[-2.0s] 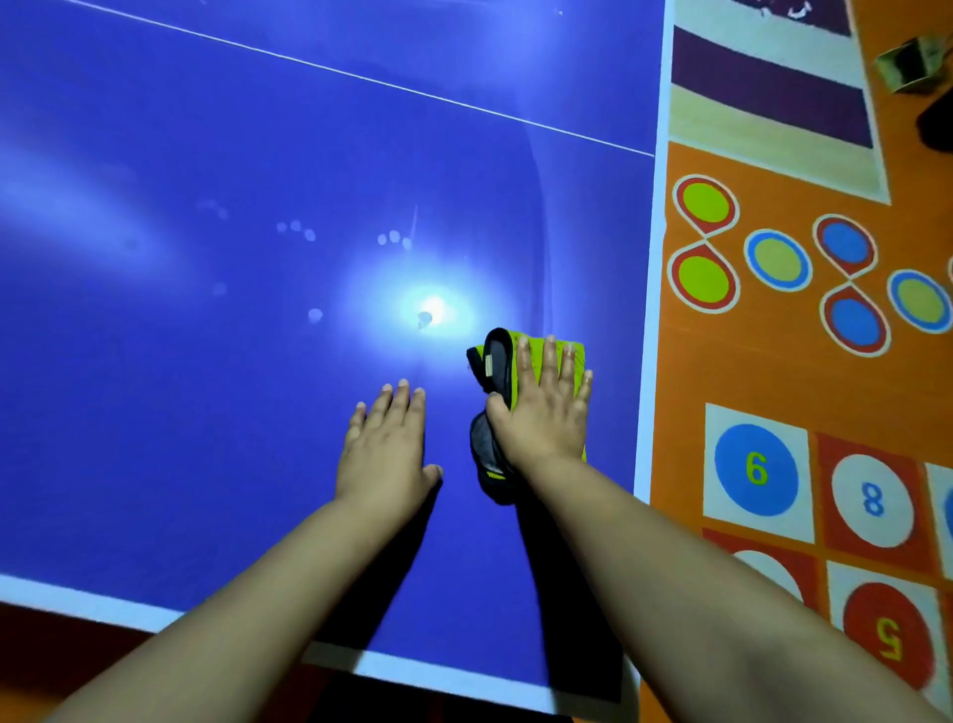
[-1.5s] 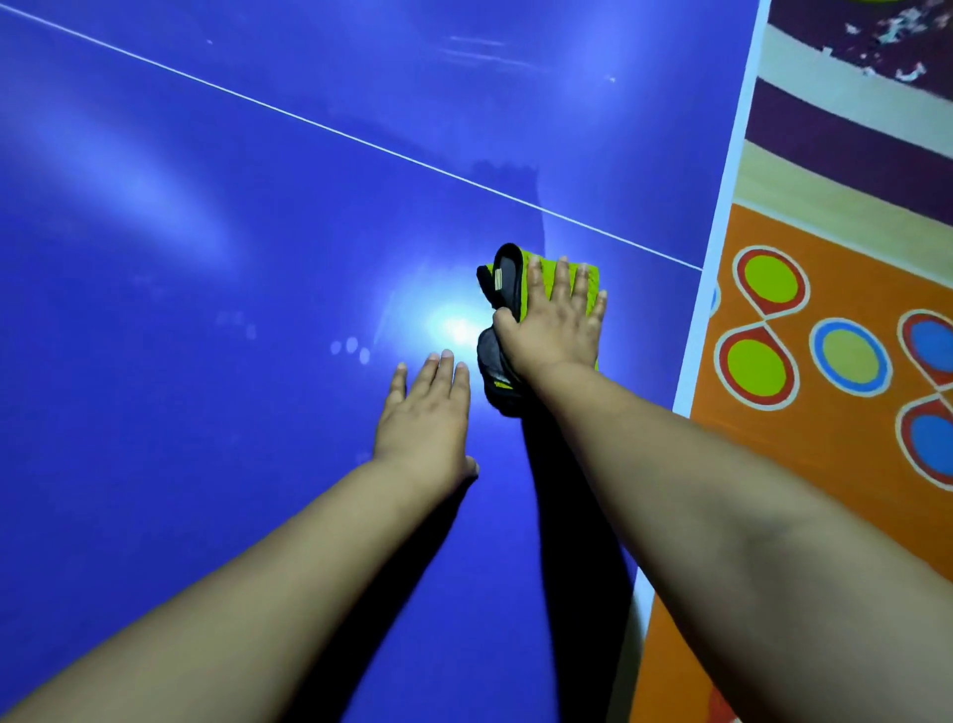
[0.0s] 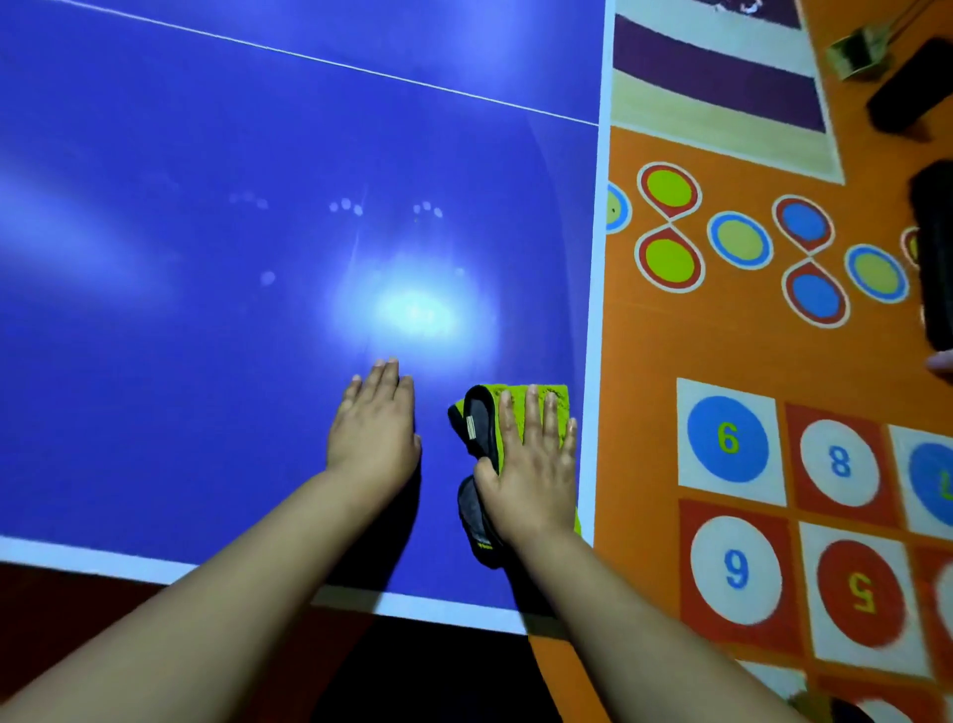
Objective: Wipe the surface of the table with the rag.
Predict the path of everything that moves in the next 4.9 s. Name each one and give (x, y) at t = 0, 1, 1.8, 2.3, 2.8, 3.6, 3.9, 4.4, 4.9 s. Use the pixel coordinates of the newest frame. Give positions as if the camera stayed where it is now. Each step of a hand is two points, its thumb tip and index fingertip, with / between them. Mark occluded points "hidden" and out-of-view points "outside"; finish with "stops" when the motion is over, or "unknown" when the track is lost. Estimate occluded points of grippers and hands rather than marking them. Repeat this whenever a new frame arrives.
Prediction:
lime green and gray rag: (517, 462) (555, 274) (568, 146) (365, 78) (156, 75) (441, 143) (539, 170) (499, 207) (242, 142)
left hand: (418, 422)/(406, 361) (486, 259)/(465, 189) (440, 148)/(424, 102) (230, 87)/(208, 41) (96, 100)/(53, 52) (380, 153)/(381, 117) (456, 172)/(460, 138) (337, 170)/(343, 136) (65, 167)/(67, 129)
right hand: (485, 460)/(507, 396) (533, 259)/(560, 213) (548, 128)/(573, 100) (331, 56)/(363, 29) (112, 60)/(123, 17) (419, 128)/(432, 84) (524, 157)/(546, 119) (478, 192)/(515, 158) (203, 124)/(238, 81)

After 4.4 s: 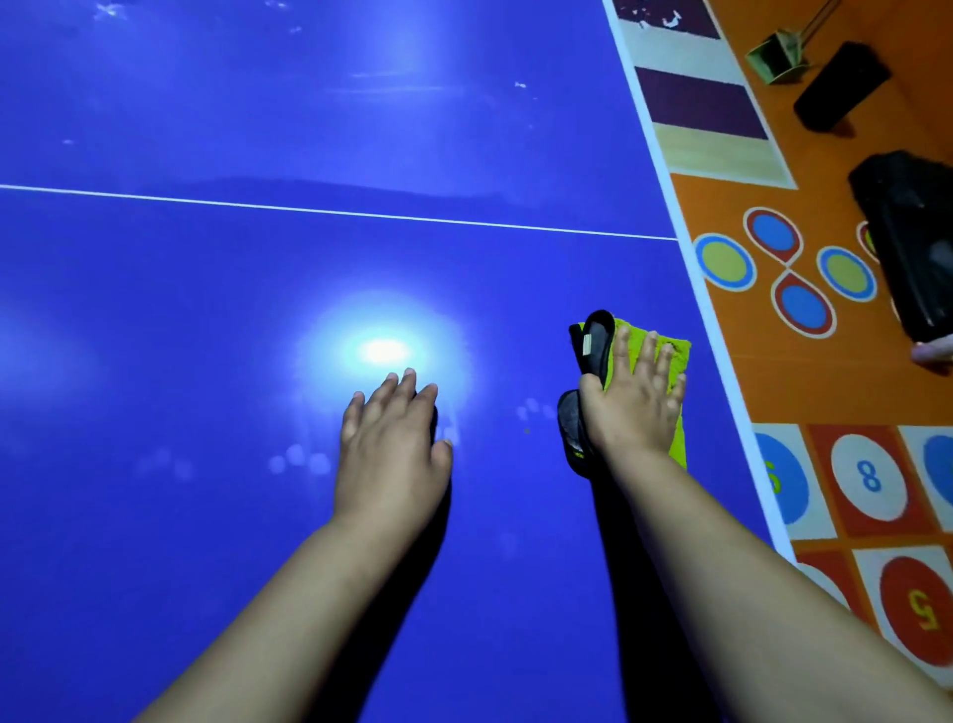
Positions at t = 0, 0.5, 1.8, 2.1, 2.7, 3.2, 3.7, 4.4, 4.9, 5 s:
lime green and gray rag: (625, 394) (274, 379) (588, 461) (719, 484) (518, 574) (63, 578) outside (657, 635) outside outside
left hand: (439, 420)/(432, 361) (5, 517)/outside (488, 566)/(476, 500) (565, 592)/(561, 523) (247, 667)/(250, 581) outside outside outside/(530, 698) outside outside
right hand: (594, 377)/(631, 326) (208, 364)/(249, 292) (555, 451)/(570, 382) (691, 471)/(720, 412) (461, 539)/(519, 476) outside/(25, 473) outside (620, 625)/(632, 540) (728, 701)/(776, 632) outside/(736, 664)

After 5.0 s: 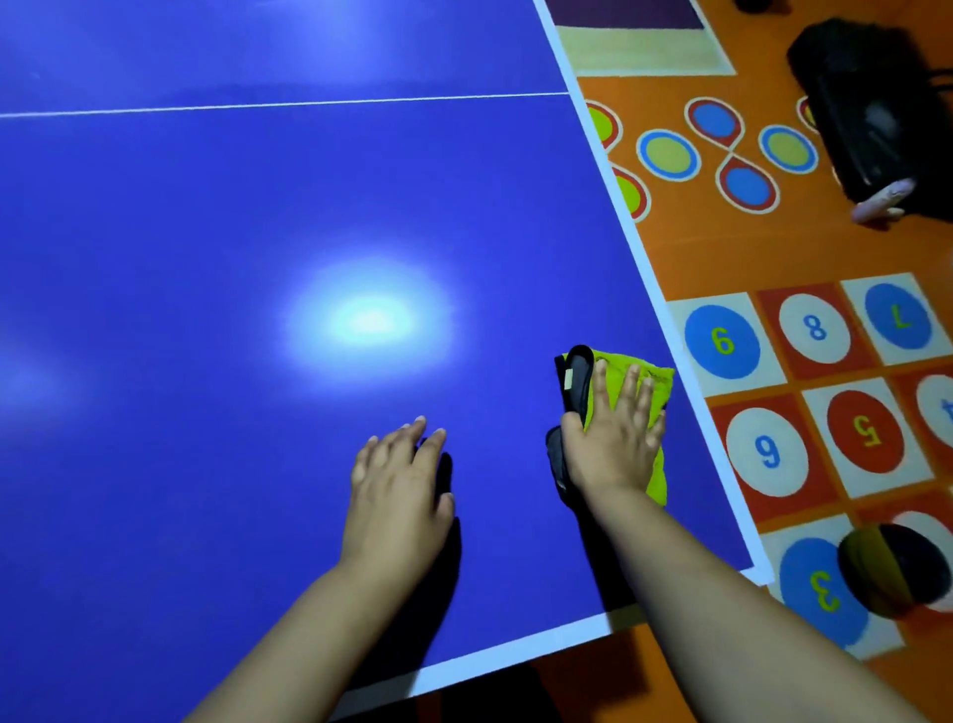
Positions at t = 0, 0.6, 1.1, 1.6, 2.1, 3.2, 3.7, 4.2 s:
lime green and gray rag: (609, 428) (144, 482) (23, 613) (437, 513) (684, 487) (30, 683) (228, 654) (638, 535)
left hand: (437, 498)/(433, 437) outside outside (325, 637)/(314, 558) (523, 622)/(525, 546) outside outside (493, 669)/(485, 601)
right hand: (575, 412)/(608, 359) (80, 493)/(98, 409) outside (402, 529)/(396, 441) (657, 475)/(680, 416) outside (200, 697)/(175, 601) (605, 535)/(613, 466)

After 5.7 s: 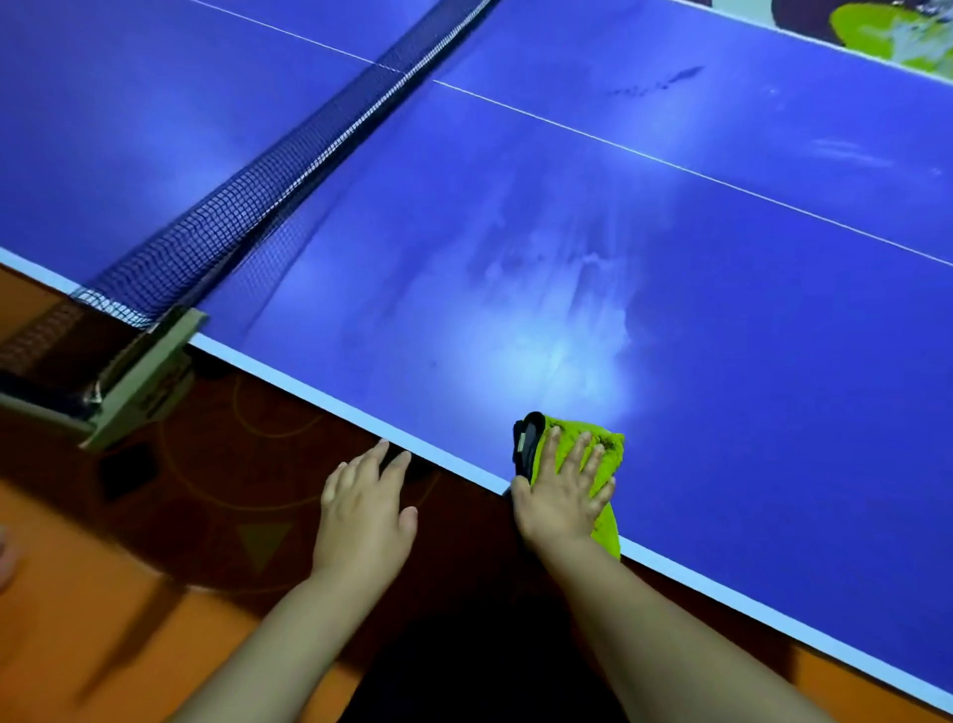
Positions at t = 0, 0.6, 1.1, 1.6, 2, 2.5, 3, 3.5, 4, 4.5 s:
lime green and gray rag: (567, 483) (540, 435) (464, 422) (235, 317) (273, 332) (460, 415) (590, 433) (344, 317) (267, 281) (437, 312)
left hand: (418, 483)/(407, 425) (383, 361)/(384, 315) (218, 341)/(234, 302) (145, 266)/(168, 250) (186, 309)/(191, 290) (357, 365)/(365, 349) (386, 371)/(399, 348) (214, 250)/(224, 236) (191, 244)/(202, 227) (316, 271)/(323, 260)
right hand: (517, 472)/(557, 421) (492, 440)/(513, 395) (422, 397)/(470, 384) (187, 316)/(226, 286) (234, 337)/(264, 304) (430, 409)/(465, 371) (567, 398)/(613, 377) (305, 304)/(345, 281) (230, 282)/(241, 252) (418, 307)/(437, 269)

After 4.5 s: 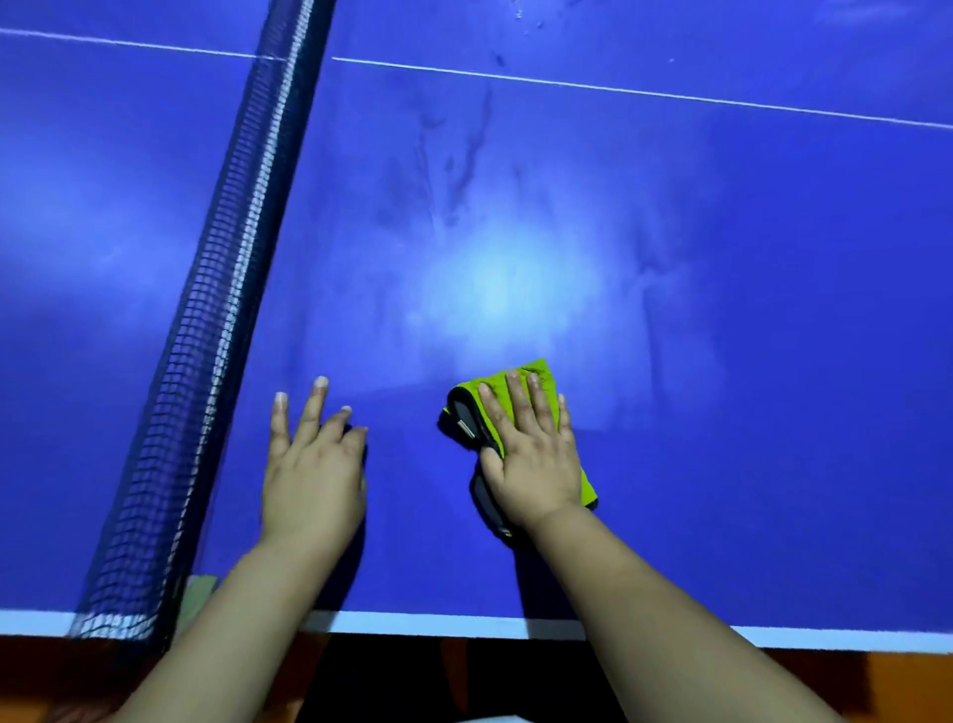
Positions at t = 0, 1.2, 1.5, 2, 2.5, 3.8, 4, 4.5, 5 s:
lime green and gray rag: (518, 447) (418, 392) (296, 401) (478, 348) (721, 333) (324, 298) (415, 274) (668, 263) (612, 250)
left hand: (343, 465)/(346, 445) (212, 363)/(217, 339) (171, 354)/(179, 327) (325, 342)/(333, 323) (494, 333)/(502, 312) (212, 297)/(223, 274) (302, 304)/(305, 279) (511, 285)/(518, 269) (348, 252)/(339, 227)
right hand: (491, 450)/(489, 383) (373, 399)/(396, 342) (251, 437)/(241, 373) (456, 354)/(450, 300) (705, 322)/(722, 277) (291, 311)/(272, 254) (388, 277)/(381, 219) (653, 253)/(671, 205) (580, 236)/(612, 192)

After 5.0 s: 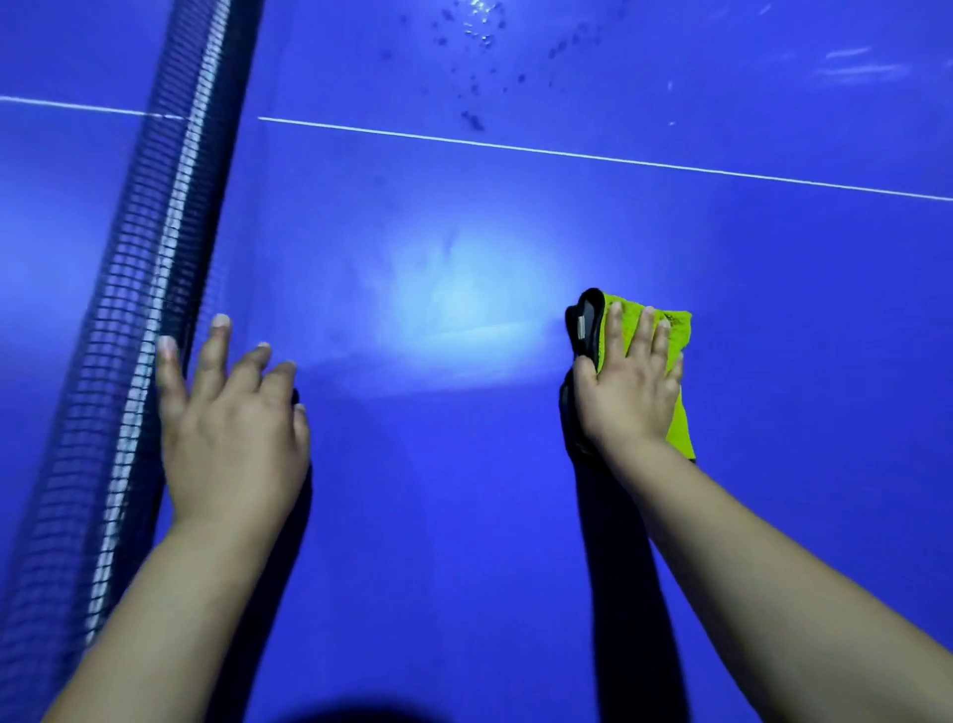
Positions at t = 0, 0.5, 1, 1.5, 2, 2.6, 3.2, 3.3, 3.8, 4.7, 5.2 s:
lime green and gray rag: (628, 376) (218, 404) (379, 352) (673, 323) (680, 333) (237, 324) (392, 283) (441, 279) (724, 278) (305, 242) (260, 180)
left hand: (284, 416)/(270, 380) (41, 446)/(52, 410) (254, 426)/(252, 383) (547, 378)/(543, 325) (463, 368)/(458, 324) (95, 373)/(87, 344) (266, 345)/(271, 326) (332, 331)/(341, 319) (559, 309)/(566, 301) (121, 271)/(121, 246) (148, 263)/(152, 240)
right hand: (588, 357)/(625, 303) (157, 432)/(145, 344) (342, 348)/(334, 275) (659, 308)/(680, 257) (646, 309)/(679, 262) (168, 334)/(161, 255) (356, 271)/(350, 204) (420, 261)/(421, 199) (706, 262)/(730, 219) (241, 236)/(242, 168) (208, 163)/(199, 104)

